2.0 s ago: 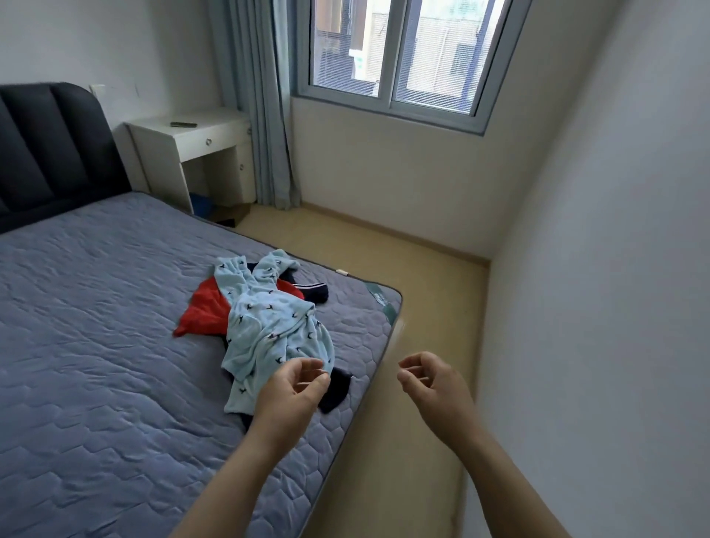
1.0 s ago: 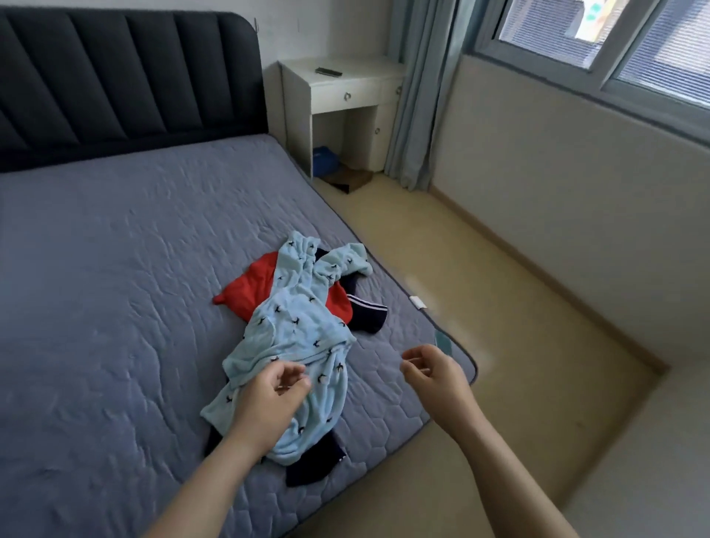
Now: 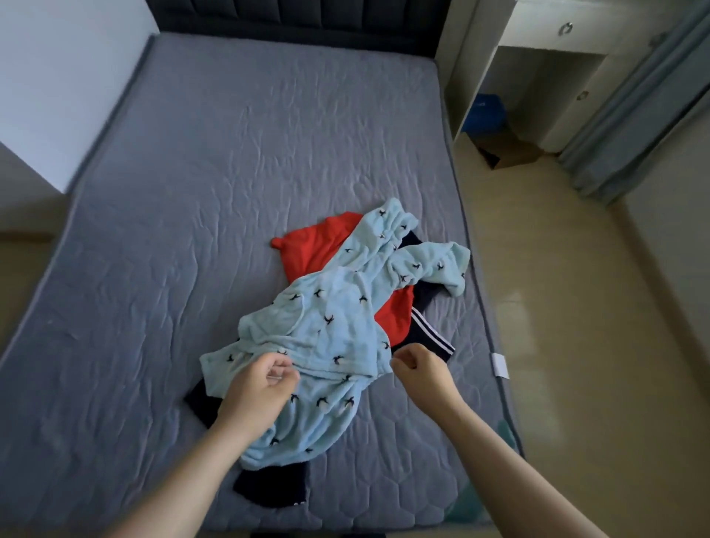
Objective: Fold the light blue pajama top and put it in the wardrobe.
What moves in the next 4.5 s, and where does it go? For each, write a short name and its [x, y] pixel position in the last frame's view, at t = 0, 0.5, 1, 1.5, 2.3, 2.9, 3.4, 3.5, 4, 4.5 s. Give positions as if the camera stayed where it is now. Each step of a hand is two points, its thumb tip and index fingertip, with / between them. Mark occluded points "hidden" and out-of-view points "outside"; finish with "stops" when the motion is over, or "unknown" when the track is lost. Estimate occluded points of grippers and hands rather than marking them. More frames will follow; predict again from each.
light blue fleece pajama top: [313, 353] [313, 353] [312, 355] [314, 373] [306, 373] [336, 384] [336, 393] [337, 405] [340, 418] [347, 435]
left hand: [295, 372]/[295, 364] [296, 343]/[280, 334] [305, 348]/[282, 332] [321, 395]/[314, 379] [300, 366]/[299, 360] [343, 357]/[328, 350] [344, 378]/[330, 381] [336, 372]/[318, 373] [339, 396]/[325, 399] [348, 418]/[329, 416]
right hand: [394, 358]/[394, 357] [355, 338]/[369, 331] [347, 339]/[353, 337] [382, 399]/[383, 403] [328, 324]/[335, 321] [405, 387]/[409, 380] [373, 368]/[378, 364] [381, 391]/[387, 390] [365, 380]/[374, 353] [385, 378]/[402, 405]

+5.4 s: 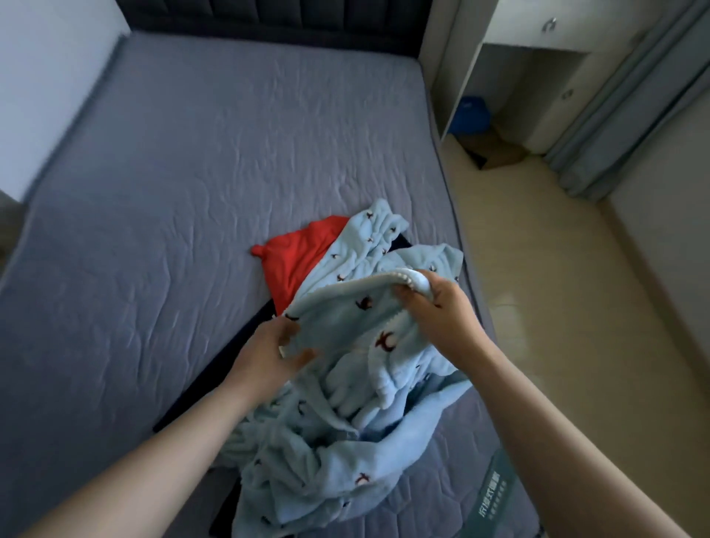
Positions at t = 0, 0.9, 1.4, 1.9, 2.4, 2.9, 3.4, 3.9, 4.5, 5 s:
light blue fleece pajama top: [349, 399] [681, 147] hidden hidden hidden hidden [117, 442] [364, 436] [422, 471] hidden

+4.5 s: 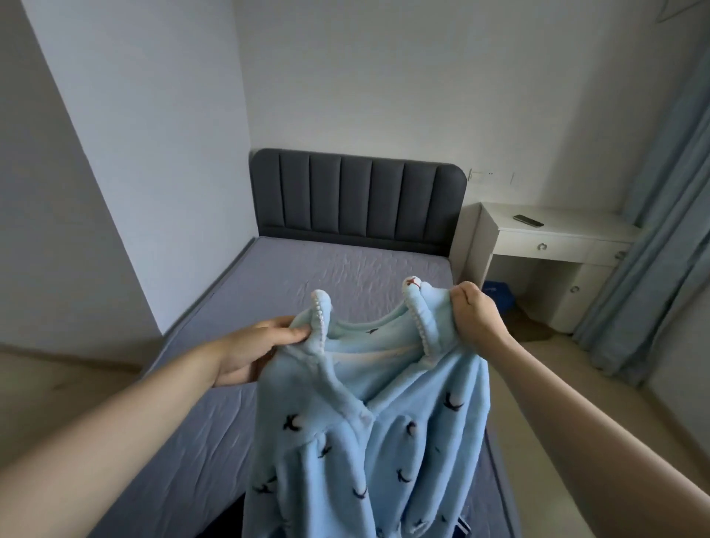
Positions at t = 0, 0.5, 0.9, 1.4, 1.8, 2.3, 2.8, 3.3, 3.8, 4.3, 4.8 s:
light blue fleece pajama top: [372, 466] [285, 442] [174, 453] [140, 441] [147, 444] [67, 429] outside outside outside outside [142, 450]
left hand: [313, 331]/[324, 332] [189, 318]/[184, 293] [42, 342]/[47, 320] [15, 310]/[6, 312] outside outside outside outside outside outside [129, 349]/[135, 347]
right hand: [454, 288]/[449, 302] [345, 318]/[335, 334] [213, 314]/[215, 339] [184, 279]/[201, 300] [196, 268]/[217, 272] [97, 313]/[120, 305] outside/[17, 299] outside outside outside [188, 366]/[219, 354]

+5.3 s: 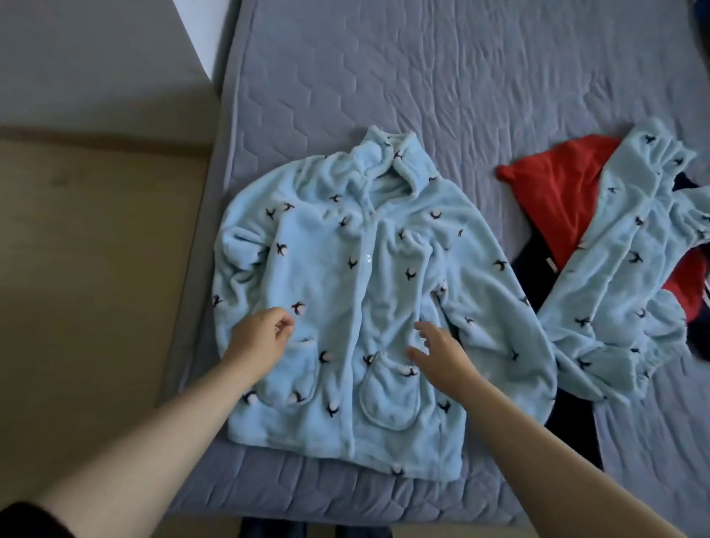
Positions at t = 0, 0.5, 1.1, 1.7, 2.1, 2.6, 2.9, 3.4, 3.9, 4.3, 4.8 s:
light blue fleece pajama top: [361, 305] [361, 305] [355, 309] [359, 305] [356, 312] [348, 322] [356, 313] [359, 314] [349, 307] [347, 316] [357, 319]
left hand: [289, 324]/[290, 324] [231, 382]/[214, 380] [191, 355]/[185, 359] [294, 407]/[283, 383] [293, 390]/[293, 362] [200, 468]/[197, 462] [201, 464]/[211, 451] [250, 461]/[242, 451] [353, 468]/[356, 439] [374, 463]/[372, 431] [417, 430]/[413, 414]
right hand: [406, 347]/[414, 324] [280, 421]/[280, 393] [289, 399]/[293, 400] [325, 385]/[322, 380] [336, 399]/[331, 389] [268, 465]/[280, 407] [327, 442]/[321, 430] [334, 412]/[344, 413] [429, 435]/[448, 433] [439, 439]/[443, 453] [477, 440]/[480, 452]

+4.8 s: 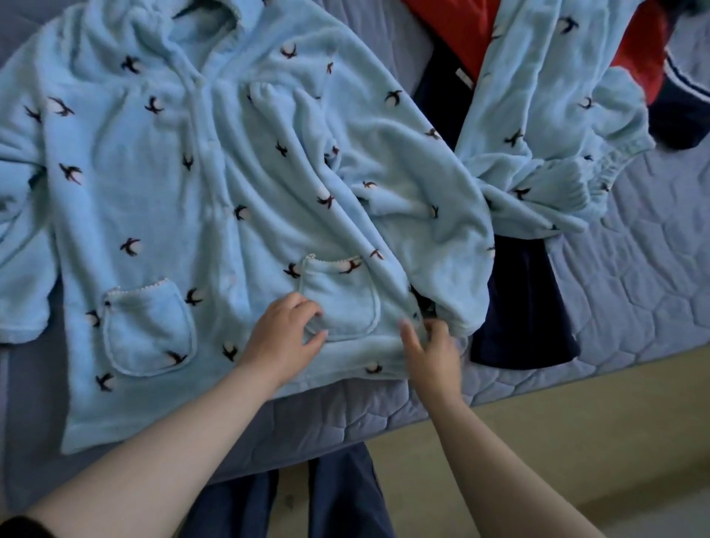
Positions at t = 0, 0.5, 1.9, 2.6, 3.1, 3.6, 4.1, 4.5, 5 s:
light blue fleece pajama top: [227, 222] [235, 213] [245, 179] [254, 169] [265, 159] [305, 125] [324, 124] [368, 109] [418, 75]
left hand: [324, 331]/[318, 315] [322, 278]/[319, 267] [393, 153]/[371, 141] [472, 186]/[422, 169] [477, 129]/[458, 145] [457, 92]/[437, 91] [500, 101]/[488, 102] [544, 106]/[527, 71] [562, 93]/[542, 49]
right hand: [406, 321]/[415, 333] [410, 275]/[412, 279] [446, 47]/[459, 46] [504, 67]/[504, 88] [524, 60]/[530, 87] [585, 50]/[583, 45] [604, 105]/[627, 111] [637, 88]/[631, 112] [689, 63]/[681, 79]

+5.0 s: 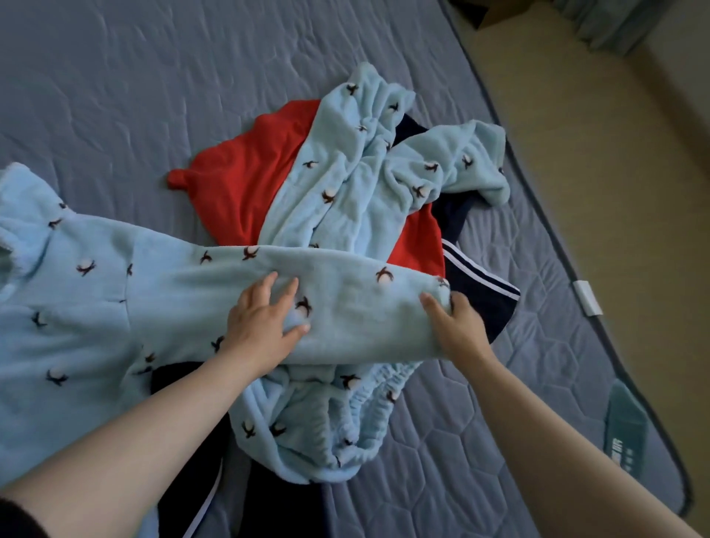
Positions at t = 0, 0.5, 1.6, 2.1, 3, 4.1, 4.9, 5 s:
light blue fleece pajama top: [72, 355] [78, 354] outside outside outside outside outside outside
left hand: [308, 319]/[292, 273] [313, 326]/[301, 274] outside outside outside outside outside outside
right hand: [427, 293]/[437, 297] [432, 294]/[433, 299] outside outside [12, 366]/[31, 318] outside outside outside

